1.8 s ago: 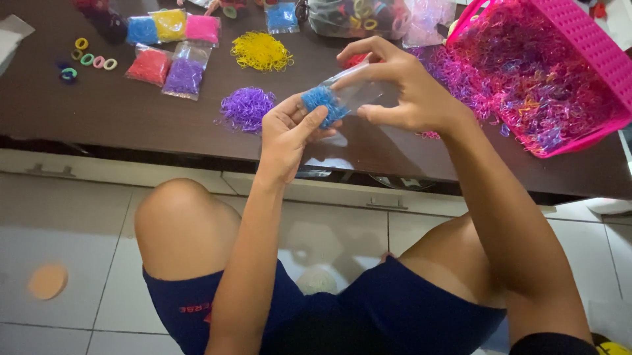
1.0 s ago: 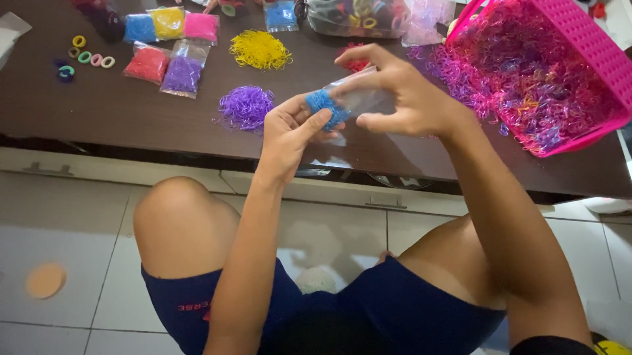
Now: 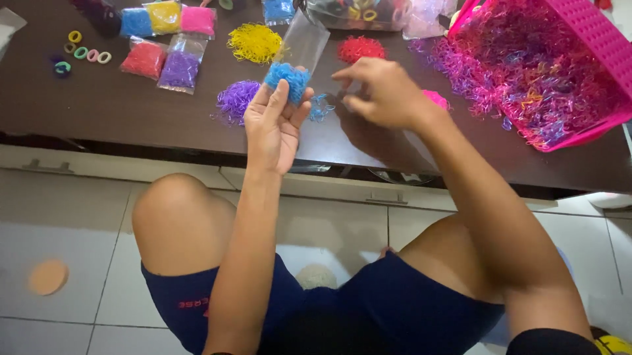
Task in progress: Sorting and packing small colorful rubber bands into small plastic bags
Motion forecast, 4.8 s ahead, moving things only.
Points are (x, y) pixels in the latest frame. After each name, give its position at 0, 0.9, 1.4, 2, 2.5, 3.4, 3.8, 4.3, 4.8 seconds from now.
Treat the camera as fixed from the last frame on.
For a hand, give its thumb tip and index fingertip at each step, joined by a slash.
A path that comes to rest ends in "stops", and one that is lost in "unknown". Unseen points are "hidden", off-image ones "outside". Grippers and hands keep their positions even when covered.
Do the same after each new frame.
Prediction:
clear plastic bag of blue rubber bands: (295, 63) (291, 63) (321, 79) (329, 87) (336, 88) (267, 53) (273, 56) (281, 61) (309, 71)
pinch of blue rubber bands: hidden (333, 101) (376, 46) hidden hidden hidden hidden hidden hidden
left hand: (281, 87)/(287, 70) (286, 87)/(278, 66) (311, 100)/(306, 77) (322, 106)/(321, 85) (325, 108)/(328, 89) (260, 76)/(259, 59) (263, 81)/(263, 61) (270, 84)/(272, 66) (303, 95)/(298, 71)
right hand: (353, 100)/(336, 77) (349, 102)/(346, 97) (391, 53)/(389, 53) (382, 61)/(360, 80) (372, 73)/(342, 77) (350, 119)/(337, 105) (339, 107)/(333, 97) (334, 104)/(336, 102) (374, 58)/(374, 56)

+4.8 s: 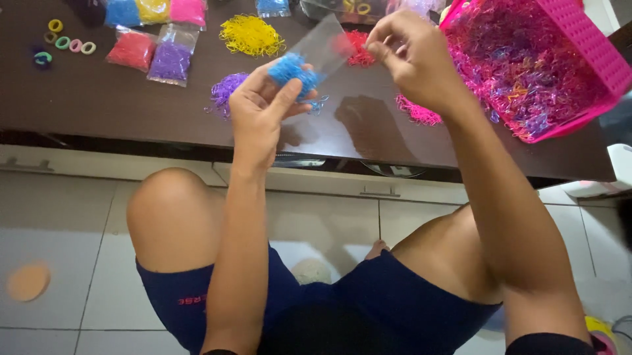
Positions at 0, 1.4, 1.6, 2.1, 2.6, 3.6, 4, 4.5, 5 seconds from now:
clear plastic bag of blue rubber bands: (307, 61) (344, 90) (351, 85) (347, 86) (347, 89) (330, 81) (257, 52) stops
left hand: (300, 86)/(296, 62) (339, 109)/(341, 87) (334, 105)/(339, 87) (330, 101)/(335, 85) (333, 104)/(337, 87) (328, 101)/(325, 79) (253, 76)/(242, 55) (254, 73)/(246, 54) (250, 75)/(241, 53)
right hand: (371, 49)/(372, 46) (367, 78)/(345, 83) (380, 65)/(357, 75) (376, 71)/(360, 81) (368, 90)/(350, 91) (369, 64)/(344, 70) (356, 79)/(332, 66) (331, 95)/(331, 94) (328, 108)/(322, 103)

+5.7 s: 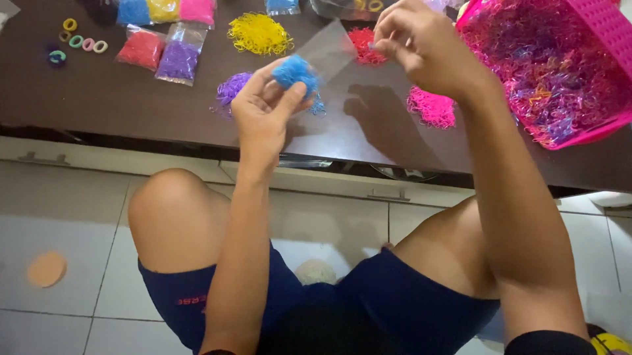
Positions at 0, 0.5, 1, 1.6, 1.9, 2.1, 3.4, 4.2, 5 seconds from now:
clear plastic bag of blue rubber bands: (310, 63) (330, 76) (329, 82) (330, 80) (332, 85) (331, 84) (337, 91) (339, 85) (268, 47)
left hand: (303, 90)/(290, 59) (322, 100)/(316, 73) (320, 102)/(317, 78) (320, 101)/(318, 78) (314, 95)/(320, 80) (312, 93)/(320, 78) (321, 100)/(328, 83) (328, 104)/(328, 82) (262, 70)/(260, 56)
right hand: (382, 50)/(382, 47) (356, 54)/(353, 52) (369, 100)/(340, 84) (377, 85)/(344, 71) (367, 101)/(328, 77) (368, 100)/(334, 76) (360, 72)/(329, 80) (367, 73)/(344, 84) (342, 119)/(342, 90)

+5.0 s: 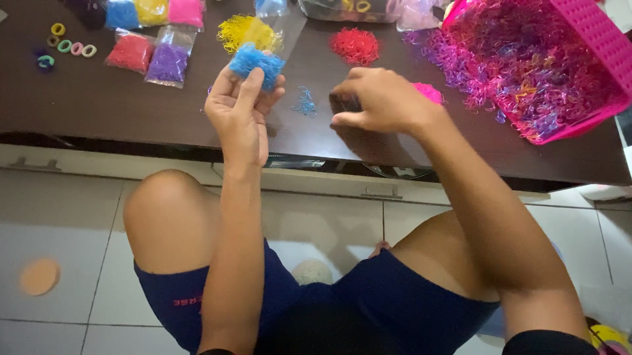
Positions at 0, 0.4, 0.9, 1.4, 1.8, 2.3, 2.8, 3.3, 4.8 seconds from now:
clear plastic bag of blue rubber bands: (263, 51) (261, 46) (265, 50) (277, 59) (316, 77) (319, 82) (321, 84) (324, 87) (252, 56)
left hand: (257, 74)/(255, 60) (254, 74)/(252, 57) (256, 76)/(252, 59) (268, 84)/(262, 65) (305, 99)/(301, 75) (310, 100)/(309, 80) (303, 96)/(311, 85) (309, 98)/(314, 85) (245, 81)/(241, 65)
right hand: (337, 121)/(336, 93) (324, 121)/(324, 109) (316, 107)/(319, 105) (340, 78)/(336, 73) (351, 55)/(350, 51) (351, 90)/(329, 87) (355, 86)/(326, 73) (347, 104)/(322, 80) (325, 100)/(325, 98)

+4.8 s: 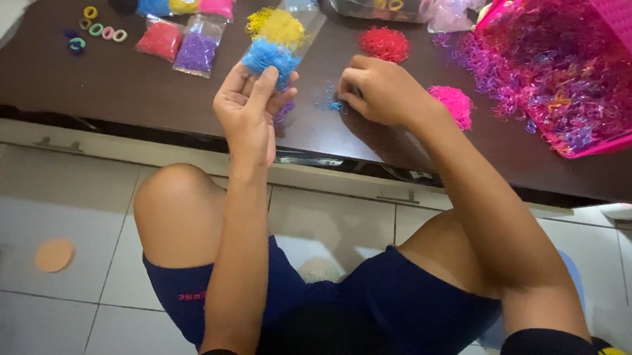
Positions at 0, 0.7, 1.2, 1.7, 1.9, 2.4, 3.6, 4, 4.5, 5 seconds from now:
clear plastic bag of blue rubber bands: (279, 46) (300, 56) (316, 68) (354, 72) (365, 76) (369, 80) (362, 83) (361, 83) (367, 85) (333, 65)
pinch of blue rubber bands: (336, 105) (336, 105) (346, 81) (398, 33) hidden hidden hidden hidden hidden hidden
left hand: (271, 73)/(267, 56) (289, 81)/(286, 63) (304, 94)/(300, 72) (336, 101)/(335, 74) (349, 104)/(348, 74) (351, 102)/(353, 79) (346, 102)/(351, 83) (346, 102)/(351, 84) (350, 105)/(355, 83) (317, 88)/(319, 62)
right hand: (349, 95)/(349, 94) (352, 109)/(350, 104) (366, 78)/(368, 73) (412, 43)/(410, 40) (408, 61)/(404, 52) (398, 63)/(394, 51) (421, 100)/(374, 87) (420, 100)/(376, 88) (426, 97)/(363, 78) (434, 59)/(394, 45)

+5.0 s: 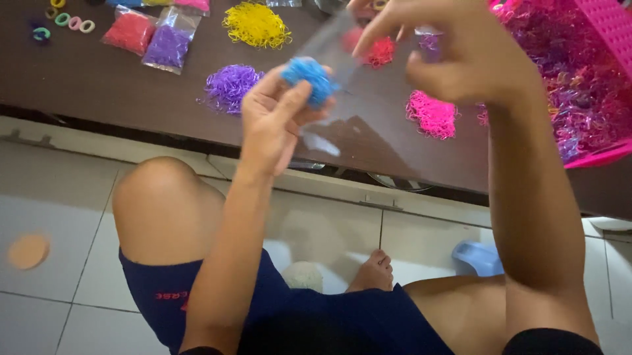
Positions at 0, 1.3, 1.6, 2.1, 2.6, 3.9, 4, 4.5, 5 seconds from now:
clear plastic bag of blue rubber bands: (321, 65) (245, 44) (259, 44) (327, 65) (332, 74) (335, 76) (335, 76) stops
pinch of blue rubber bands: hidden (315, 100) (314, 100) (361, 20) hidden hidden hidden hidden hidden
left hand: (304, 88)/(307, 62) (230, 64)/(235, 46) (244, 68)/(246, 45) (313, 91)/(308, 59) (318, 94)/(317, 66) (318, 95)/(321, 72) stops
right hand: (423, 65)/(382, 48) (327, 99)/(318, 95) (326, 100)/(325, 99) (378, 26)/(373, 22) (362, 54)/(362, 51) (397, 90)/(341, 61) (396, 93)/(336, 65) (385, 101)/(326, 75) (393, 101)/(330, 69)

